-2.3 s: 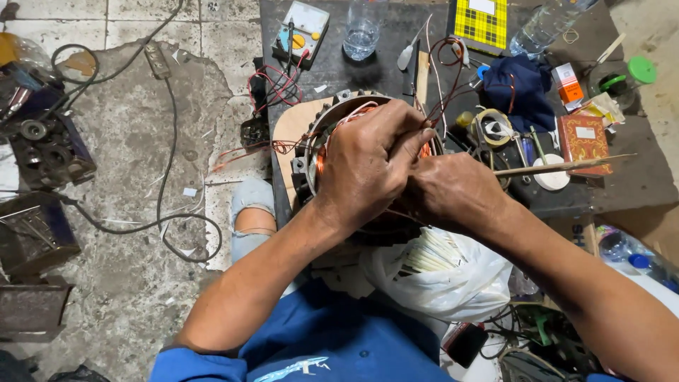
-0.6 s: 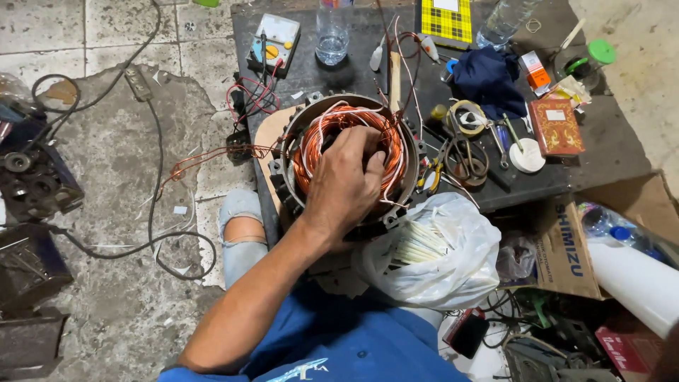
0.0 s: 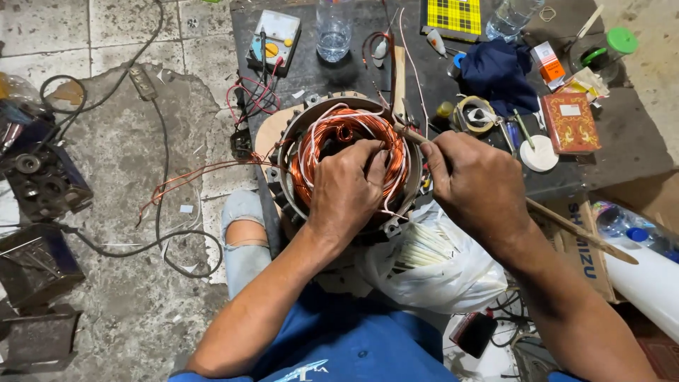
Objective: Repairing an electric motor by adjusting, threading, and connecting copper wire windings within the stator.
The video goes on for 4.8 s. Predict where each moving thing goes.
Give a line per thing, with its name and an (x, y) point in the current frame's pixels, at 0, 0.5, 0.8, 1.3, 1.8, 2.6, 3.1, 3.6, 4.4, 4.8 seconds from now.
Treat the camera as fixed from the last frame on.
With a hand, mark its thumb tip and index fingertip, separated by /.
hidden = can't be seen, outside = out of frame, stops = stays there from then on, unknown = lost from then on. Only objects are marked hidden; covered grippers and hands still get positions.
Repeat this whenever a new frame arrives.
long wooden stick: (517, 195) (615, 227) (637, 198) (538, 149) (494, 182) (556, 151) (551, 105) (546, 61) (507, 138) (501, 156)
left hand: (385, 154)/(387, 147) (396, 172)/(401, 164) (392, 163)/(388, 165) (396, 152)/(396, 153) (369, 176)/(372, 173) (396, 185)/(390, 176) (393, 183)/(392, 180) (355, 177)/(369, 159) (399, 127)/(397, 122) (391, 97)/(375, 132)
right hand: (428, 143)/(434, 155) (531, 126)/(511, 144) (576, 119)/(561, 121) (408, 166)/(413, 173) (386, 172)/(400, 186) (555, 149)/(553, 160) unknown

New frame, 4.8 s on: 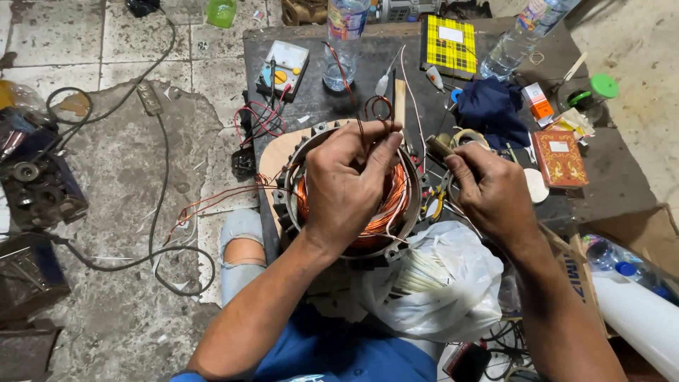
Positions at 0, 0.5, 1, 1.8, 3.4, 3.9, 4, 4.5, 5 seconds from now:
long wooden stick: (496, 194) (527, 180) (526, 172) (524, 164) (560, 93) (565, 166) (566, 178) (569, 231) (447, 228)
left hand: (399, 139)/(382, 169) (418, 168)/(421, 166) (429, 178)/(430, 177) (390, 128)/(395, 128) (341, 230)/(338, 219) (347, 226)/(347, 216) (348, 227)/(347, 218) (229, 202)/(242, 201) (324, 115)/(337, 118)
right hand: (453, 157)/(452, 164) (459, 156)/(458, 155) (590, 106)/(550, 101) (410, 158)/(414, 160) (539, 81)/(530, 114) unknown

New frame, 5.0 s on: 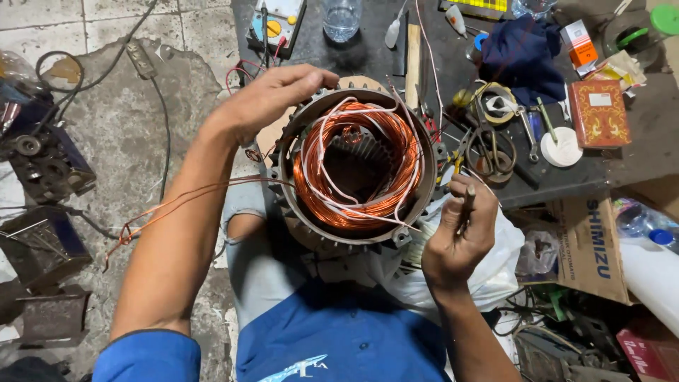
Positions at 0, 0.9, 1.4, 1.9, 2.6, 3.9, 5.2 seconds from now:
motor stator with copper windings: (356, 168) (361, 163) (361, 161) (366, 156) stops
long wooden stick: (466, 208) (446, 204) (463, 176) (466, 100) hidden (397, 268) (340, 207)
left hand: (319, 74)/(337, 75) (337, 85)/(349, 82) (319, 91)/(327, 83) (284, 139)/(284, 127) (307, 256)/(304, 248) (271, 229)/(285, 219) (291, 223)/(297, 217)
right hand: (459, 199)/(455, 186) (435, 198)/(423, 188) (450, 169)/(441, 159) (452, 101)/(439, 93) (613, 203)/(586, 193) (348, 233)/(339, 221) (306, 212)/(305, 215)

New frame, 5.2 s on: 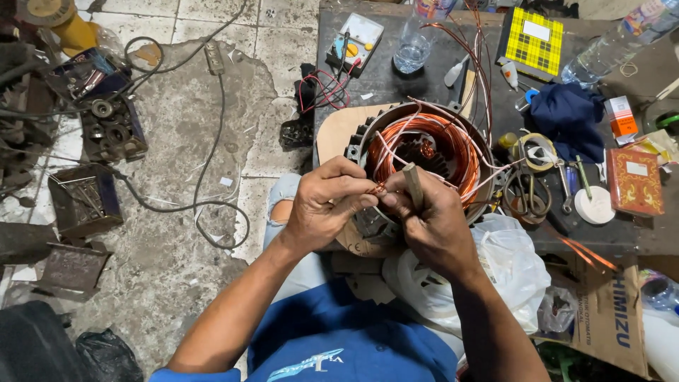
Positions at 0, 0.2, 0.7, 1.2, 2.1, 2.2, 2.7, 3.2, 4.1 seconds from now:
long wooden stick: (416, 191) (420, 187) (420, 193) (419, 196) (422, 196) (420, 198) (419, 199) (420, 194) (467, 193)
left hand: (375, 194)/(380, 190) (379, 194)/(387, 196) (379, 196)/(380, 188) (373, 196)/(371, 194) (377, 193)/(378, 188) (380, 194)/(382, 190) (392, 168)/(394, 164) (382, 185)/(387, 190) (358, 165)/(362, 159)
right hand: (384, 191)/(384, 193) (384, 187)/(382, 193) (386, 194)/(383, 194) (389, 192)/(387, 193) (389, 192)/(391, 194) (389, 194)/(391, 198) (388, 196)/(393, 203) (391, 189)/(394, 196) (410, 165)/(405, 159)

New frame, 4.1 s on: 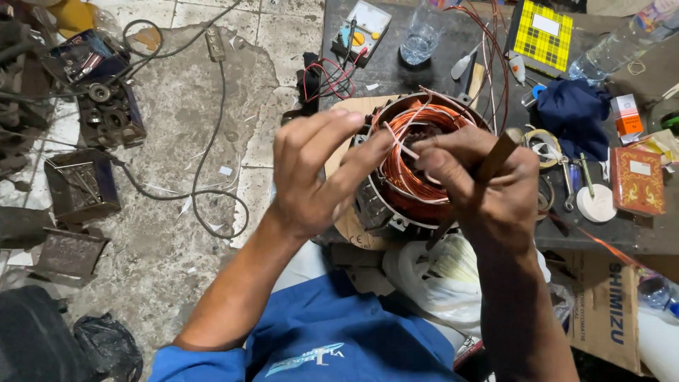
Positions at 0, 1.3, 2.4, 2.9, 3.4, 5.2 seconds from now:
long wooden stick: (477, 183) (504, 240) (519, 231) hidden hidden (676, 362)
left hand: (368, 151)/(372, 144) (387, 161)/(393, 157) (417, 198)/(428, 194) (421, 172)/(430, 175) (436, 123)/(448, 122) (401, 179)/(414, 175)
right hand: (421, 153)/(415, 147) (397, 184)/(404, 185) (422, 178)/(447, 223) unknown

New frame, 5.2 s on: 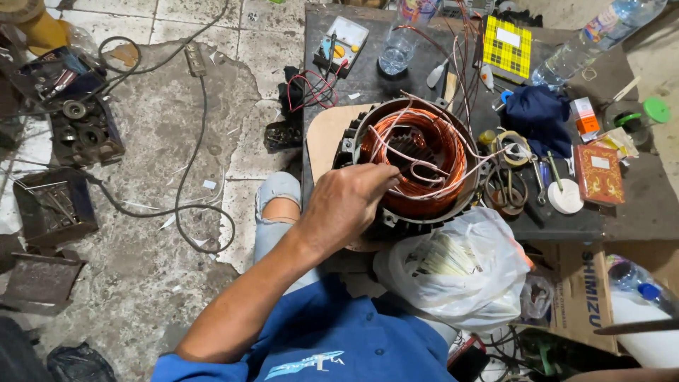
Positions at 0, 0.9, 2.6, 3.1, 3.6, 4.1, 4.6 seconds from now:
long wooden stick: (642, 327) (529, 270) hidden hidden hidden (492, 246) (504, 199)
left hand: (389, 179)/(401, 175) (387, 187)/(395, 184) (424, 133)/(423, 139) (414, 155)/(410, 150) (411, 122)/(415, 121) (406, 96)/(420, 93) (411, 120)/(389, 142)
right hand: (657, 220)/(639, 240) (451, 203)/(460, 244) unknown

